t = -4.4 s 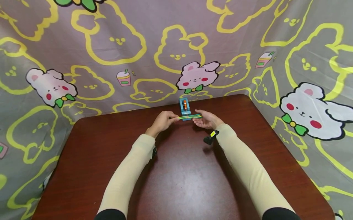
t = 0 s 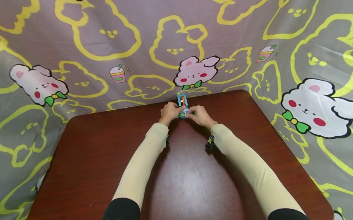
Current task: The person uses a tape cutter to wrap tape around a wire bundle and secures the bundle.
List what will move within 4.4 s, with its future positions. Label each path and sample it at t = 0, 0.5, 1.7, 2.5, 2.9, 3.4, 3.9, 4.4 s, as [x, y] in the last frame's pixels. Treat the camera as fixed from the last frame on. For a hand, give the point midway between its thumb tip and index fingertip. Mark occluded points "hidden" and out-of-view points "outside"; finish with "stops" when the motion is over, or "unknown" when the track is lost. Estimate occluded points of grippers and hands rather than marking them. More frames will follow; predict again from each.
bundle of yellow, green and blue wires: [181, 116] [180, 120] [180, 119] [180, 119] [180, 120] [180, 124] stops
left hand: [182, 108] [181, 107] [175, 123] [175, 123] [175, 124] [174, 125] [177, 126] [174, 127]
right hand: [186, 116] [184, 121] [184, 119] [183, 120] [182, 122] [183, 129] [188, 128] [192, 123]

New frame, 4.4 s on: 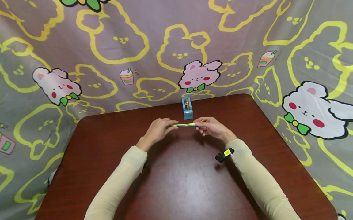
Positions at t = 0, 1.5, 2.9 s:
left hand: [178, 126] [167, 122] [165, 127]

